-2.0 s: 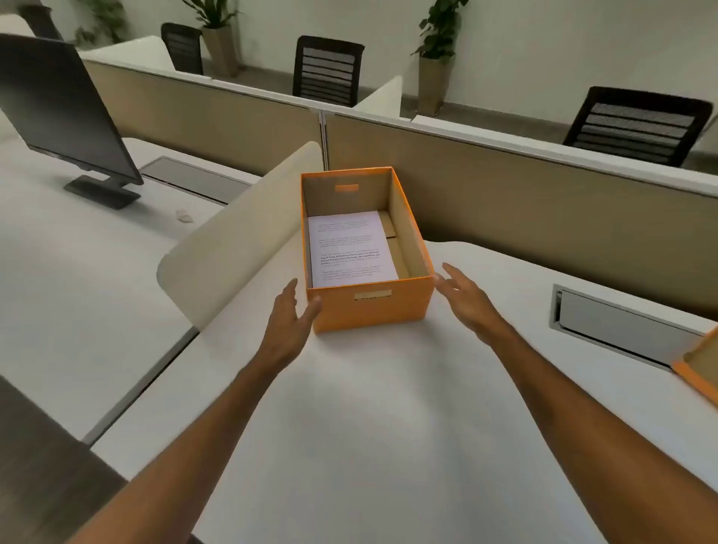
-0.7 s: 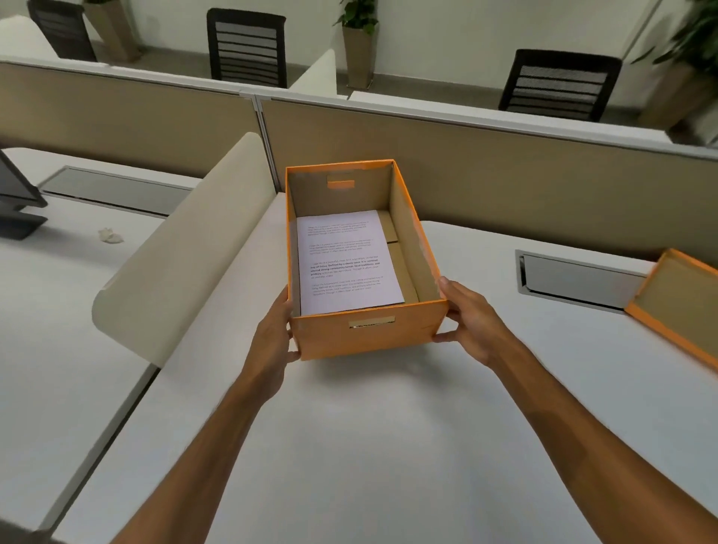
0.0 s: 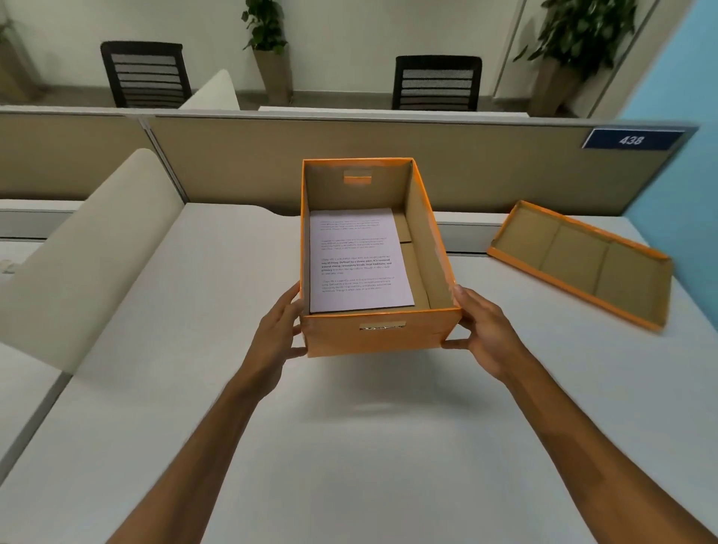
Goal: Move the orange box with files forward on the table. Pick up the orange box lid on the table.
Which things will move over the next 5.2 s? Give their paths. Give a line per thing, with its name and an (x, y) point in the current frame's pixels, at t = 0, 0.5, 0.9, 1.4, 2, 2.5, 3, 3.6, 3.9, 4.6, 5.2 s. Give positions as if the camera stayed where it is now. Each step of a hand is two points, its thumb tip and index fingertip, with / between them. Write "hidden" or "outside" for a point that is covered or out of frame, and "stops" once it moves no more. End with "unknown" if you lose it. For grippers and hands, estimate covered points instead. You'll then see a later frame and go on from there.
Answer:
orange cardboard file box: (372, 260) (467, 319) (474, 360) (460, 377) (457, 379) (436, 363) stops
orange box lid: (581, 264) (581, 264) (581, 264) (581, 264) (581, 264) (581, 264) (581, 264) (581, 264) (581, 264) (587, 249) (619, 227)
left hand: (302, 292)/(304, 279) (422, 377)/(413, 353) (427, 432)/(425, 407) (408, 460)/(408, 434) (409, 464)/(399, 434) (481, 443)/(446, 395) (654, 356)/(621, 318) (600, 287)/(569, 289) (582, 276)/(566, 285) (590, 265)/(581, 265) (655, 236)/(628, 237)
right hand: (457, 288)/(442, 284) (600, 375)/(569, 366) (614, 437)/(583, 421) (605, 473)/(573, 445) (598, 475)/(578, 451) (636, 475)/(623, 444) (712, 395)/(699, 380) (682, 331)/(676, 328) (664, 318)/(667, 321) (694, 301)/(713, 293) (684, 299)/(682, 294)

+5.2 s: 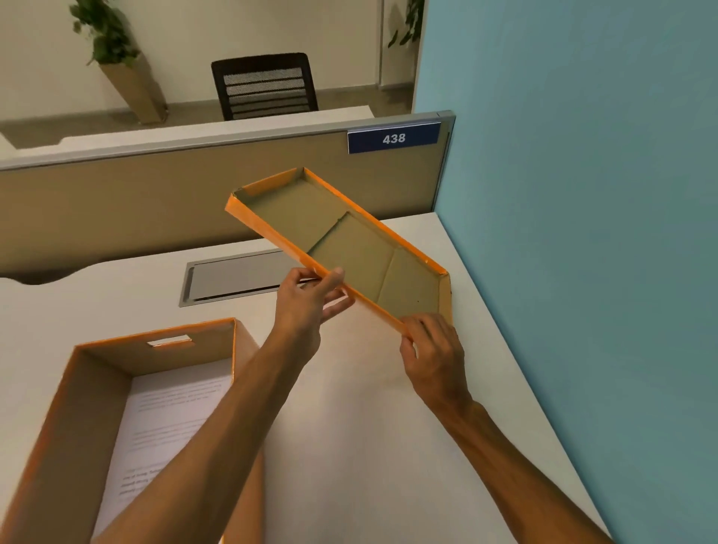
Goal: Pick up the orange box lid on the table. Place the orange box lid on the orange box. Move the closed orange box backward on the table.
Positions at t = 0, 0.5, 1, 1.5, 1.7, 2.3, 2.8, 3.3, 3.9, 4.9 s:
orange box lid: (348, 252) (383, 222) (373, 256) (218, 356) (157, 398) (118, 492) (127, 495) (133, 486) (161, 469) (179, 472)
left hand: (342, 272)/(329, 272) (337, 299)/(323, 290) (287, 354)/(282, 335) (42, 484)/(50, 423) outside outside outside outside (15, 447)/(19, 422) (42, 389)/(66, 390)
right hand: (403, 331)/(407, 322) (441, 319)/(450, 316) (461, 349)/(468, 314) (293, 465)/(322, 429) (226, 504)/(265, 447) outside/(222, 521) outside/(223, 534) outside/(238, 525) (190, 417)/(221, 367) (194, 352)/(225, 322)

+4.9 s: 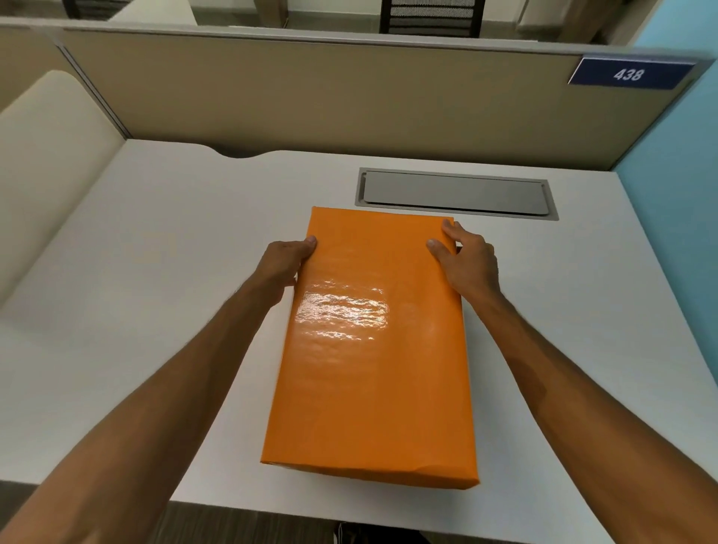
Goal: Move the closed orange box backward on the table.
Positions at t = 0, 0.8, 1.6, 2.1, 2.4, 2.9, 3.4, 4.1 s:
orange cardboard file box: (363, 484) (363, 484) (362, 482) (333, 449) (302, 432) (191, 367) (93, 280) (80, 248)
orange box lid: (376, 337) (377, 340) (369, 339) (323, 310) (279, 295) (183, 247) (105, 179) (97, 164)
left hand: (316, 233)/(313, 243) (289, 327)/(296, 316) (291, 347)/(283, 322) (243, 332)/(235, 308) (197, 321)/(188, 301) (99, 266)/(100, 248) (30, 189)/(38, 176) (33, 166)/(42, 156)
right hand: (431, 238)/(449, 220) (455, 324)/(466, 309) (441, 370)/(455, 329) (394, 328)/(408, 290) (350, 304)/(366, 268) (243, 256)/(273, 230) (151, 191)/(194, 175) (131, 171)/(172, 163)

